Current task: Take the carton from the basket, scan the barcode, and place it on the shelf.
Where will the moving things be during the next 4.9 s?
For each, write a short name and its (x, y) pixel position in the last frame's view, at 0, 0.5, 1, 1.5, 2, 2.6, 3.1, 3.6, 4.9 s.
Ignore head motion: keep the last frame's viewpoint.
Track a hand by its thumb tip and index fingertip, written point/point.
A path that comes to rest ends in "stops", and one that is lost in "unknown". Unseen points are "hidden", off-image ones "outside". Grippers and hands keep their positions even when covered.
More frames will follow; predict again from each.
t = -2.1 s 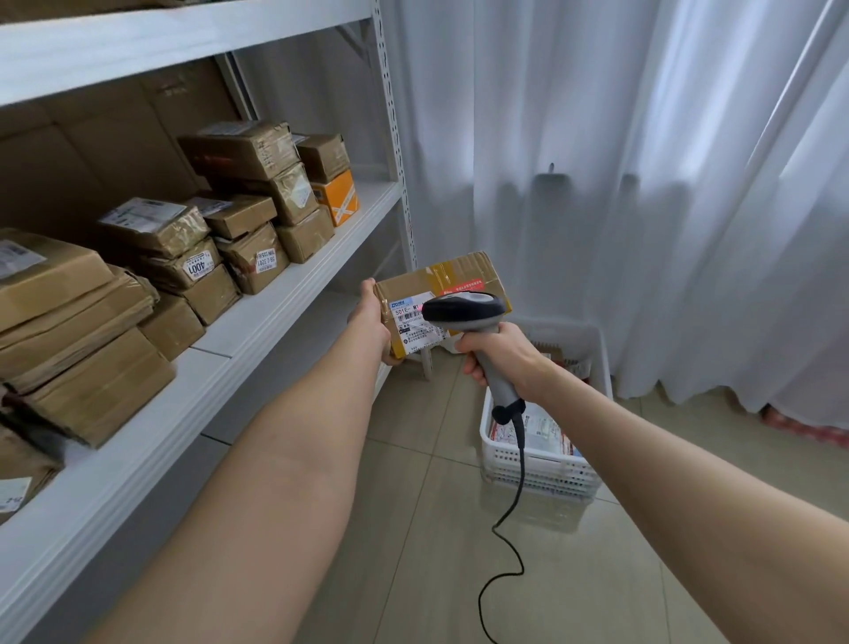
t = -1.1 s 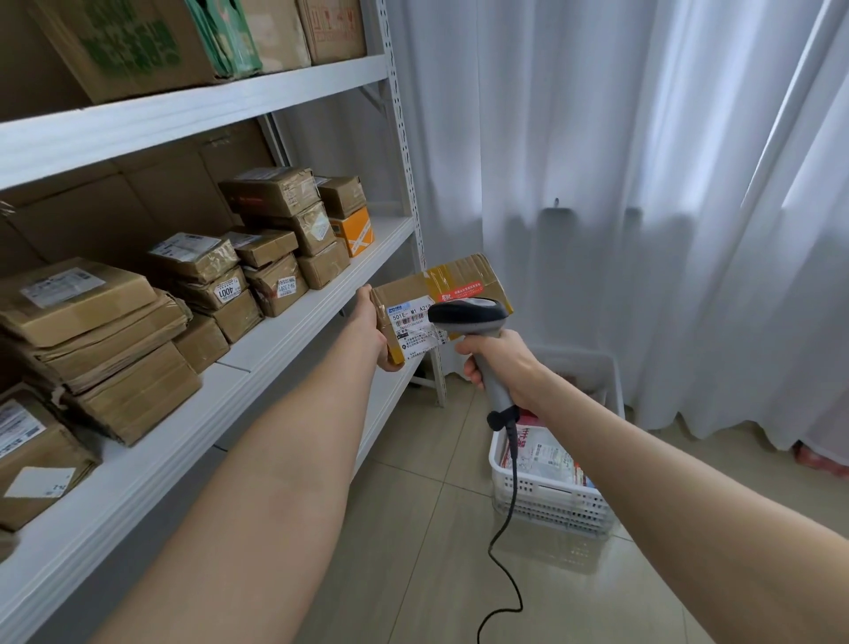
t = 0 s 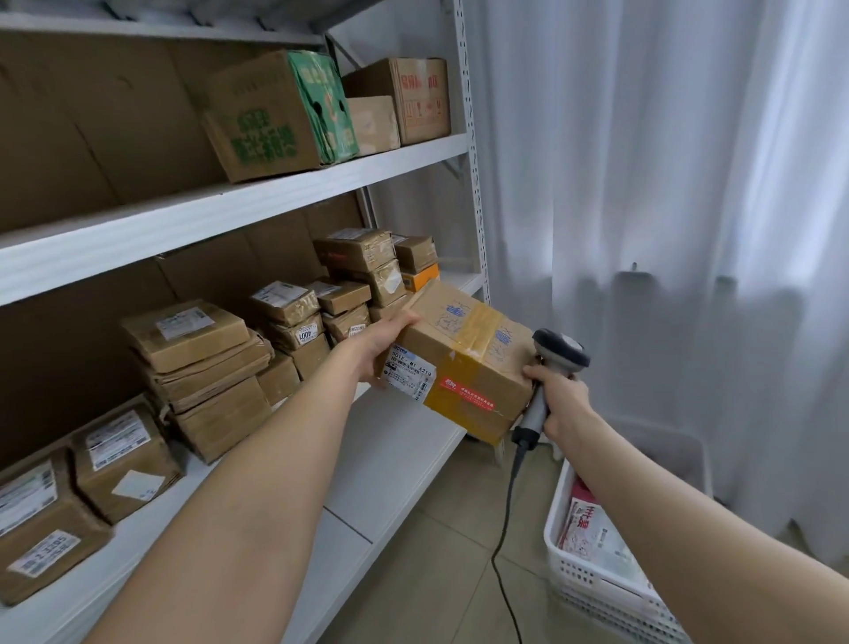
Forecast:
brown carton with yellow tape: (459, 361) (481, 338) (482, 299) (488, 259) (465, 266) (447, 255) stops
gray corded barcode scanner: (548, 380) (573, 365) (549, 305) (536, 264) (508, 258) (510, 268) (523, 278) (603, 333) (682, 478)
left hand: (423, 312)/(411, 338) (432, 283)/(430, 299) (456, 251)/(428, 257) (490, 259)/(464, 247) (486, 272)/(463, 256) (453, 262)/(451, 252) (480, 277)/(473, 267) (549, 327)/(543, 322) (627, 478)/(618, 472)
right hand: (519, 371)/(533, 369) (548, 334)/(545, 346) (526, 293)/(535, 297) (519, 258)/(527, 260) (493, 253)/(501, 255) (497, 264)/(502, 264) (511, 274)/(514, 274) (588, 325)/(592, 327) (673, 465)/(673, 470)

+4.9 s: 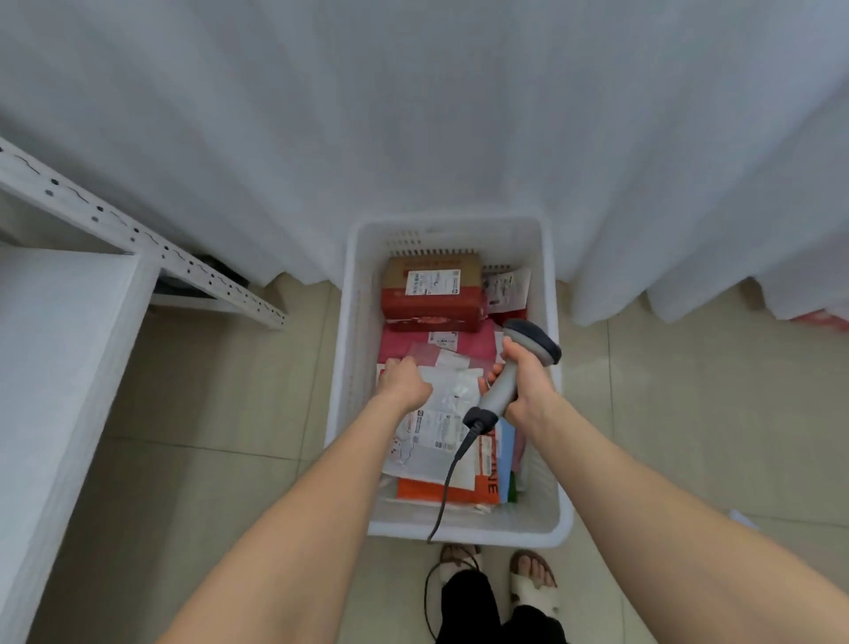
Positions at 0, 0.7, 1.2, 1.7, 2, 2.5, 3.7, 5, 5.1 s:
red and brown carton: (432, 291) (431, 289) (428, 316) (389, 309) (335, 275) (26, 289) outside hidden hidden
gray corded barcode scanner: (512, 368) (480, 307) (494, 336) (508, 358) (483, 342) hidden hidden hidden hidden
left hand: (421, 385)/(412, 362) (410, 296)/(396, 299) (379, 299)/(366, 309) (270, 268)/(263, 279) (46, 236)/(71, 209) unknown
right hand: (496, 341)/(495, 357) (469, 291)/(465, 298) (476, 320)/(476, 323) (466, 330)/(477, 336) (399, 293)/(440, 308) unknown

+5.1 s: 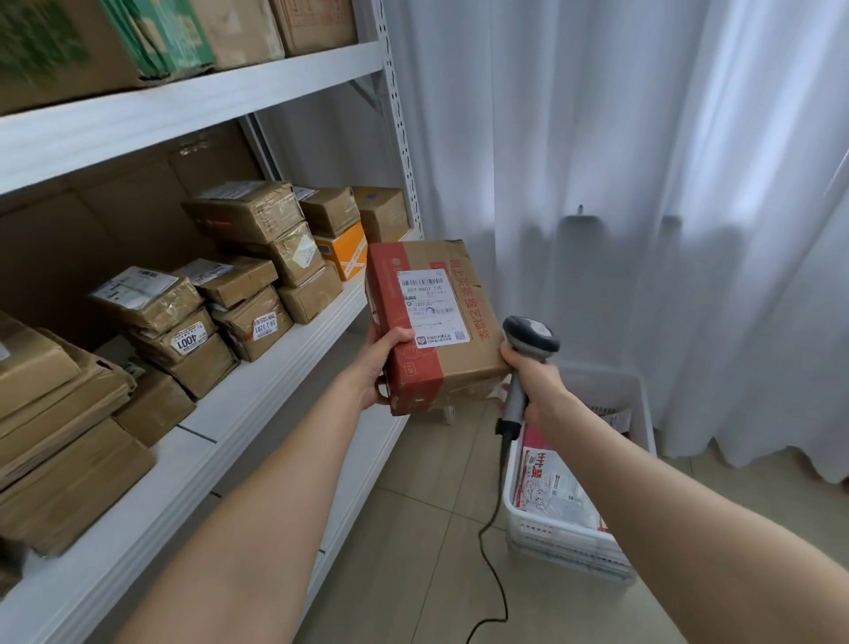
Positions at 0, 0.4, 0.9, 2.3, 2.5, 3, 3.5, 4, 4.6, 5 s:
red and brown carton: (435, 325) (426, 340) (422, 343) (416, 345) (415, 342) (412, 337) (400, 322) (402, 315) (316, 129) outside
gray corded barcode scanner: (523, 368) (496, 363) (499, 360) (497, 357) (497, 348) (478, 319) (480, 303) (497, 292) (456, 184) outside
left hand: (416, 334)/(401, 330) (412, 353)/(397, 337) (404, 355)/(389, 341) (400, 352)/(384, 342) (397, 351)/(382, 339) (394, 350)/(374, 335) (382, 336)/(359, 320) (376, 304)/(364, 318) (294, 111)/(253, 130) outside
right hand: (494, 346)/(504, 355) (469, 358)/(468, 358) (473, 364)/(472, 365) (469, 359)/(467, 362) (471, 351)/(468, 353) (449, 320)/(448, 327) (448, 311)/(449, 313) (460, 284)/(468, 289) (416, 160)/(431, 170) outside

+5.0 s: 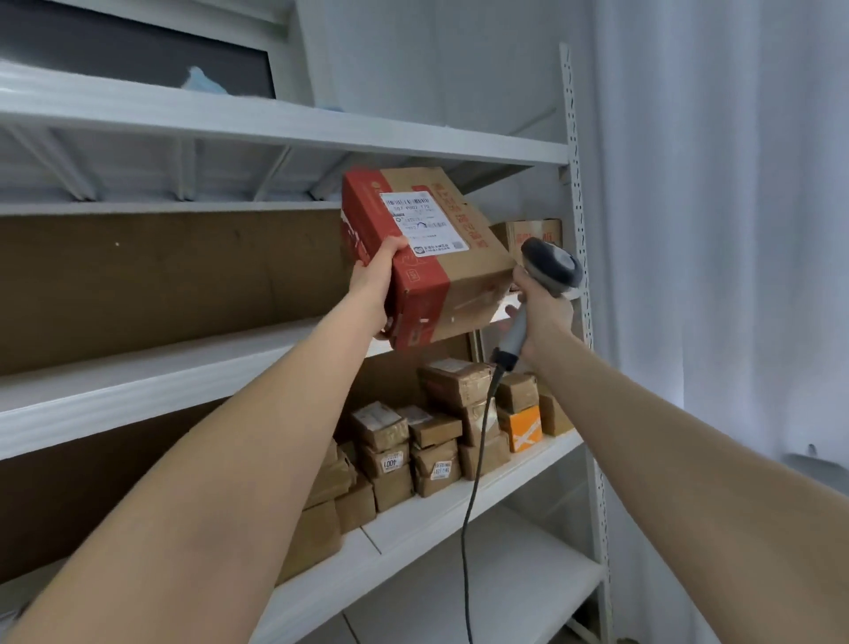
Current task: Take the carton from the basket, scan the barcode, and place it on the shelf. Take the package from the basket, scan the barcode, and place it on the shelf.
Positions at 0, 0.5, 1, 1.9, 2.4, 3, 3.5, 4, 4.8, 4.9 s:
red and brown carton: (427, 255) (325, 251) (272, 271) (352, 294) (353, 293) (341, 292) (339, 291) (339, 291) hidden hidden
gray corded barcode scanner: (533, 293) (426, 272) (390, 282) (391, 282) (403, 295) (430, 316) (480, 344) (577, 398) outside outside
left hand: (411, 239)/(394, 260) (288, 218)/(300, 256) (232, 237)/(243, 270) (313, 251)/(325, 294) (341, 278)/(323, 255) (360, 308)/(375, 281) (417, 327)/(419, 304) (515, 366)/(523, 336) (744, 551)/(740, 544) (782, 592)/(754, 578)
right hand: (509, 271)/(525, 279) (401, 254)/(418, 262) (365, 266)/(379, 273) (369, 268)/(384, 277) (382, 279)/(396, 288) (408, 301)/(424, 311) (454, 326)/(467, 335) (553, 373)/(558, 383) outside outside

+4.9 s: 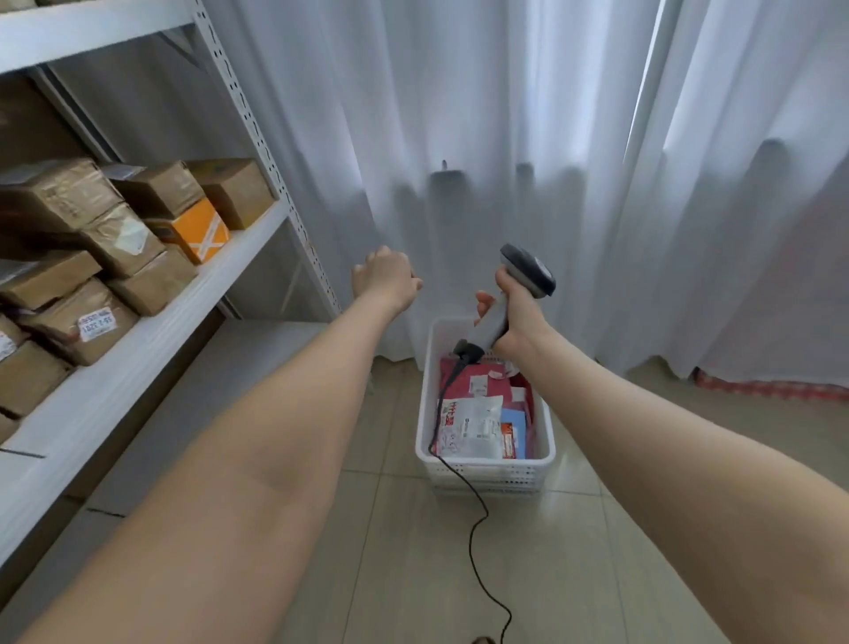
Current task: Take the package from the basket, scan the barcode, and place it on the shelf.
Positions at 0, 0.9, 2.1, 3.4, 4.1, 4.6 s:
white mailer bag with red print: (470, 426) (470, 426) (468, 410) (419, 286) (400, 284) (364, 286)
gray corded barcode scanner: (509, 299) (508, 365) (495, 397) (489, 309) (464, 311) (424, 318)
left hand: (416, 273)/(402, 273) (457, 364)/(456, 358) (465, 410)/(451, 407) (415, 308)/(408, 303) (381, 305)/(379, 302) (370, 328)/(375, 312)
right hand: (490, 269)/(488, 281) (496, 348)/(495, 364) (486, 395)/(485, 396) (475, 316)/(472, 309) (438, 310)/(437, 305) (398, 321)/(405, 312)

